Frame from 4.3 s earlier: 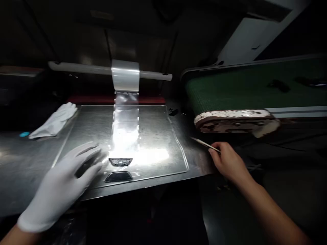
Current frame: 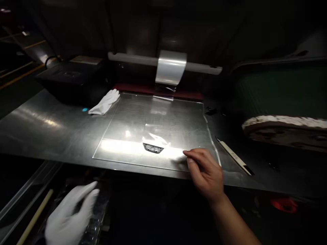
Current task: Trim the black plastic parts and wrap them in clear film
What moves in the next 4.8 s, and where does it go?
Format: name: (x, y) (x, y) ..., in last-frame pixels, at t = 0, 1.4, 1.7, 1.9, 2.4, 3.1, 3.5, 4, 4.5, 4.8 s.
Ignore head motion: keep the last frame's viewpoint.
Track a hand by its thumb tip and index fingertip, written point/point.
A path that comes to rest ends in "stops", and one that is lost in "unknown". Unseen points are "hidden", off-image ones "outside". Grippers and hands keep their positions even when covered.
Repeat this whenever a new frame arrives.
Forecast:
black trapezoid plastic part: hidden outside outside outside (240, 219) (217, 211) (216, 209) (216, 214) (214, 222) (214, 226)
small black plastic sprue: hidden hidden hidden hidden hidden (218, 210) (213, 208) (209, 205) (206, 210) (214, 214)
right hand: (192, 158)/(185, 153) outside/(323, 137) outside outside outside/(231, 235) (228, 224)/(230, 216) (218, 208)/(212, 212) (214, 216)/(213, 213) (207, 214)/(201, 211) (206, 222)/(205, 218)

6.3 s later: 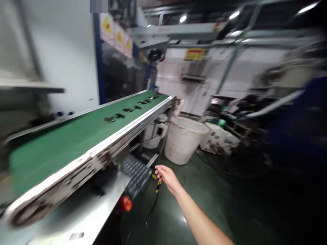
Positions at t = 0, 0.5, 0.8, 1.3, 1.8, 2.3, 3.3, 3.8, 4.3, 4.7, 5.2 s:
cream utility knife: (69, 238) (47, 230) outside hidden hidden hidden hidden hidden hidden outside hidden
right hand: (157, 163)/(157, 165) outside/(34, 236) unknown

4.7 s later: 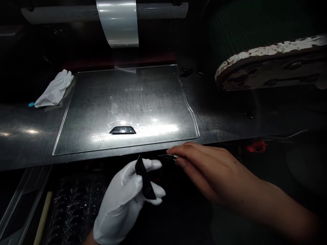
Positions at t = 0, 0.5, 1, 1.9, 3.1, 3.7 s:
black trapezoid plastic part: (145, 178) (143, 179) (140, 175) (143, 176) (136, 168) (134, 171)
cream utility knife: (173, 157) (156, 167) (156, 177) (157, 173) (157, 177) (158, 179)
left hand: (144, 172)/(152, 164) (140, 173)/(148, 161) (141, 169)/(147, 155) (142, 169)/(148, 159) (133, 163)/(139, 156) (133, 170)/(134, 158)
right hand: (178, 163)/(167, 154) (163, 169)/(168, 178) (167, 181)/(167, 186) (169, 177)/(164, 179) (174, 183)/(164, 184) (165, 185)/(164, 191)

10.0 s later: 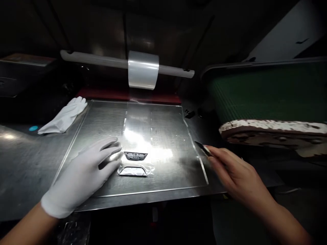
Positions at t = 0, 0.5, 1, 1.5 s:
cream utility knife: (206, 151) (131, 160) (210, 163) (231, 164)
left hand: (124, 162)/(125, 150) (123, 164)/(124, 158) (125, 165)/(126, 156) (135, 173)/(143, 170)
right hand: (210, 162)/(203, 150) (140, 162)/(135, 159) (218, 168)/(209, 160) (161, 167)/(152, 162)

